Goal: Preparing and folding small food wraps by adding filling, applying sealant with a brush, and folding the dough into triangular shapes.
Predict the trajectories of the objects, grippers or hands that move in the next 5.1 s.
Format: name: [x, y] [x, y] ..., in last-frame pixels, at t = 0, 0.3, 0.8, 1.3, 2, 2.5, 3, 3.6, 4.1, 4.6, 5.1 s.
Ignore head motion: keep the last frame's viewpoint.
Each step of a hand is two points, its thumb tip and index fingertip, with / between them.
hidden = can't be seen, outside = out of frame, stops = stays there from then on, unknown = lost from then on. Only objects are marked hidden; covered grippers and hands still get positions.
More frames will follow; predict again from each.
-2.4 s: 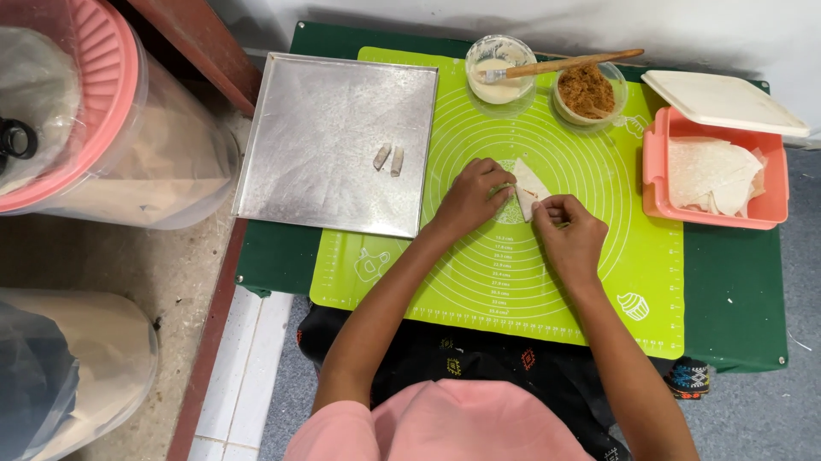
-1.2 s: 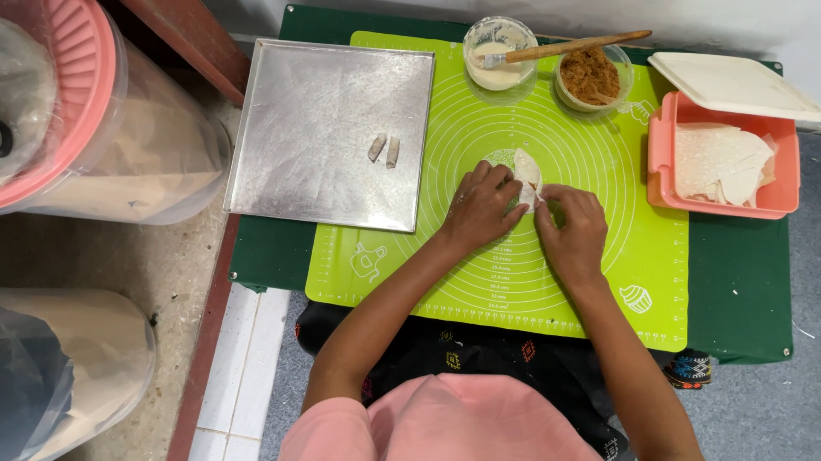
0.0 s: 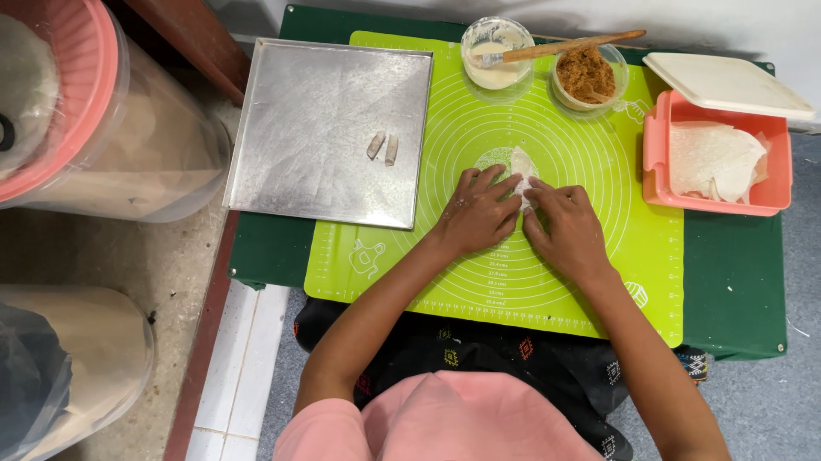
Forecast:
left hand: [515, 213]/[518, 204] [518, 210]/[515, 204] [517, 196]/[517, 198] [515, 196]/[510, 201] [520, 190]/[518, 195] [514, 186]/[511, 193] [517, 185]/[515, 188] [513, 182]/[513, 184] [514, 174]/[510, 180] stops
right hand: [526, 212]/[524, 195] [537, 209]/[527, 198] [539, 212]/[532, 200] [535, 193]/[538, 194] [538, 197]/[537, 187] [536, 186]/[539, 185] [532, 186]/[533, 178] [531, 180]/[533, 177] [527, 177]/[528, 172] stops

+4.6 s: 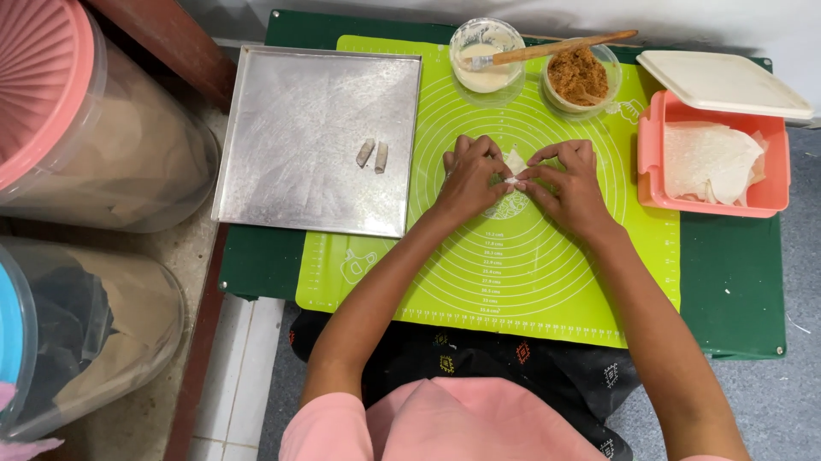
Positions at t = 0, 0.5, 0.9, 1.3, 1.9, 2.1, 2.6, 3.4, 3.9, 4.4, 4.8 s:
small white pastry wrapper with filling: [513, 172] [514, 172] [515, 170] [514, 169] [514, 170] [513, 170] [515, 168] [516, 166] [514, 162] [517, 157] [518, 149]
left hand: [508, 188]/[505, 183] [505, 184]/[502, 183] [507, 178]/[510, 177] [506, 176]/[506, 177] [506, 178]/[505, 176] [512, 181]/[508, 176] [508, 176]/[509, 173] [508, 169]/[506, 169] [509, 163]/[508, 163] [509, 157]/[510, 159] [505, 151]/[506, 154]
right hand: [518, 184]/[521, 179] [522, 178]/[524, 177] [521, 177]/[525, 173] [519, 176]/[520, 172] [518, 176]/[518, 170] [518, 173]/[518, 170] [519, 172]/[521, 168] [517, 168]/[519, 159] [518, 162]/[518, 156] [520, 155]/[522, 153] [523, 144]/[527, 142]

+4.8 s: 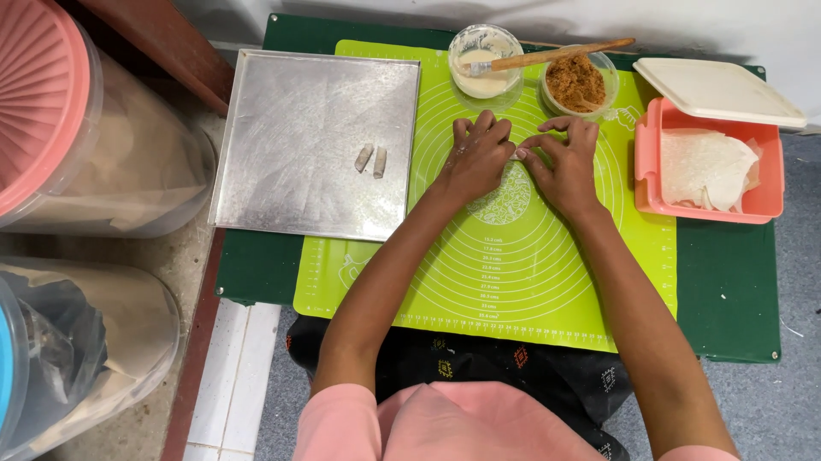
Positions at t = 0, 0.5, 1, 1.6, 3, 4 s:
small white pastry wrapper with filling: [516, 154] [518, 146] [486, 155] [394, 166] [406, 161] [406, 161]
left hand: [502, 156]/[503, 159] [509, 149]/[508, 147] [477, 165]/[482, 154] [387, 175]/[386, 161] [633, 178]/[645, 166] [713, 151]/[715, 147]
right hand: [520, 149]/[524, 147] [540, 146]/[544, 132] [484, 161]/[500, 155] [403, 165]/[396, 158] [725, 164]/[733, 160] [752, 144]/[754, 144]

